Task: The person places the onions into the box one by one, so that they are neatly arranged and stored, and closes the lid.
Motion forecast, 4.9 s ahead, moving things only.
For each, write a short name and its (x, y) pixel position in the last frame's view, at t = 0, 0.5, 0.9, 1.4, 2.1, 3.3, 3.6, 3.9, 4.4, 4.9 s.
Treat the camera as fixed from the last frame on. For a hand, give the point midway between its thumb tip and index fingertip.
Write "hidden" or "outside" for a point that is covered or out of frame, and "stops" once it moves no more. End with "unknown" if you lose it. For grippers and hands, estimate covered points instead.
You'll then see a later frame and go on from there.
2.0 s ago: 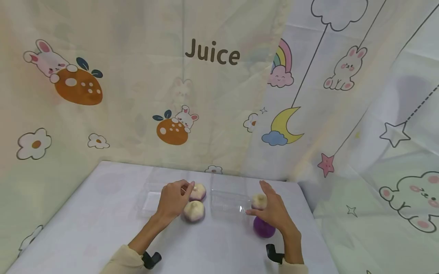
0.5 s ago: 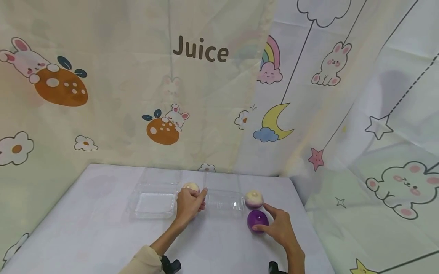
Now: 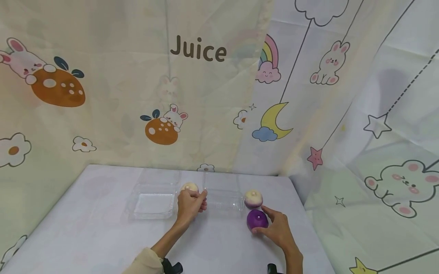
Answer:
left hand: (206, 196) (207, 199) (208, 204) (207, 210) (207, 216) stops

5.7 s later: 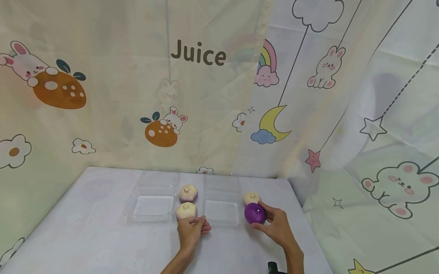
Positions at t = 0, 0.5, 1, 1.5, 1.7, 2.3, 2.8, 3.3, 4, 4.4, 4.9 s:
purple onion: (255, 214) (253, 213) (249, 211) (246, 208) (244, 207) (239, 207) (237, 207) (233, 207) (227, 208) (226, 208) (223, 208)
right hand: (256, 215) (254, 214) (250, 213) (247, 209) (245, 209) (240, 209) (237, 209) (233, 208) (228, 209) (226, 209) (223, 208)

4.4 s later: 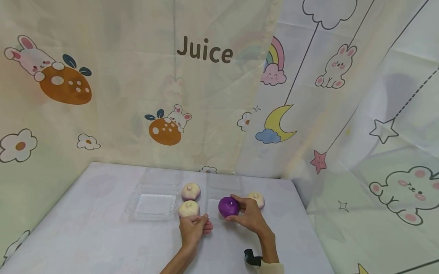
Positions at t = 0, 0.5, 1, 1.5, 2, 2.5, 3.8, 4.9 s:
purple onion: (229, 208) (226, 207) (225, 207) (222, 206) (218, 207) stops
right hand: (230, 208) (227, 208) (226, 208) (222, 207) stops

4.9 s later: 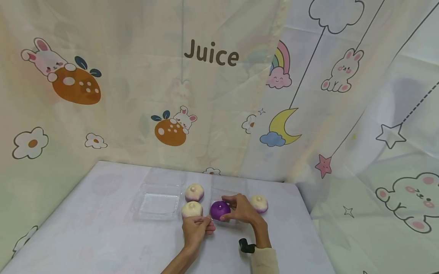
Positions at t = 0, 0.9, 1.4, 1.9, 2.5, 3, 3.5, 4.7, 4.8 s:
right hand: (222, 209) (228, 206) (234, 203) (239, 201) (250, 200) (254, 201) (259, 201) (263, 203) (263, 203)

